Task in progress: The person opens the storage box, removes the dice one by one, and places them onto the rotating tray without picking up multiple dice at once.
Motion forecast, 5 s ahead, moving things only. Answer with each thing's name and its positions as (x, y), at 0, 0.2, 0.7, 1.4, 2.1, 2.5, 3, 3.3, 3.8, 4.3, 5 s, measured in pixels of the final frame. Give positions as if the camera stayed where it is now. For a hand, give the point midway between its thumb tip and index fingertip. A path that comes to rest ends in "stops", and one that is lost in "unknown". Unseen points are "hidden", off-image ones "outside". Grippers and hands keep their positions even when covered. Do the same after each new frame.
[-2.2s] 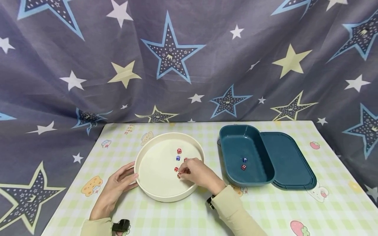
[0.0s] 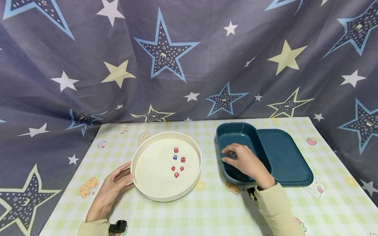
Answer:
red die: hidden hidden hidden hidden (231, 167) (229, 161) (224, 154) (218, 153) (207, 155) (195, 158) (188, 162)
right hand: (217, 157) (222, 156) (230, 158) (231, 164) (226, 166) (225, 160) (218, 154) (212, 153) (201, 155) (190, 158) (183, 161)

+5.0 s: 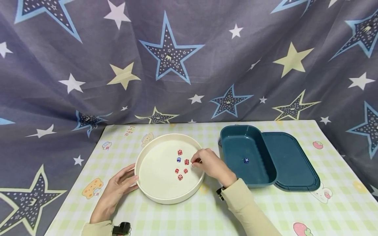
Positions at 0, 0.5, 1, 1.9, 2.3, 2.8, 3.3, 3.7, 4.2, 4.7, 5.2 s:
blue die: (246, 161) (246, 161) (246, 161) (246, 161) (246, 161) hidden hidden hidden hidden (243, 161) (239, 163)
right hand: (187, 163) (185, 165) (186, 164) (198, 158) (205, 156) (215, 154) (226, 155) (232, 154) (235, 156) (236, 161) (232, 163)

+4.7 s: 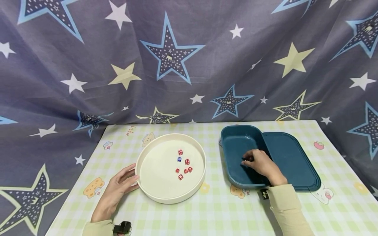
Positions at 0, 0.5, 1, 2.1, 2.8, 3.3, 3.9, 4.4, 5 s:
blue die: (243, 161) (239, 163) (237, 162) (221, 152) (203, 150) (193, 150) (187, 151) (186, 154) (185, 157)
right hand: (236, 161) (233, 163) (232, 161) (215, 152) (197, 151) (188, 150) (182, 151) stops

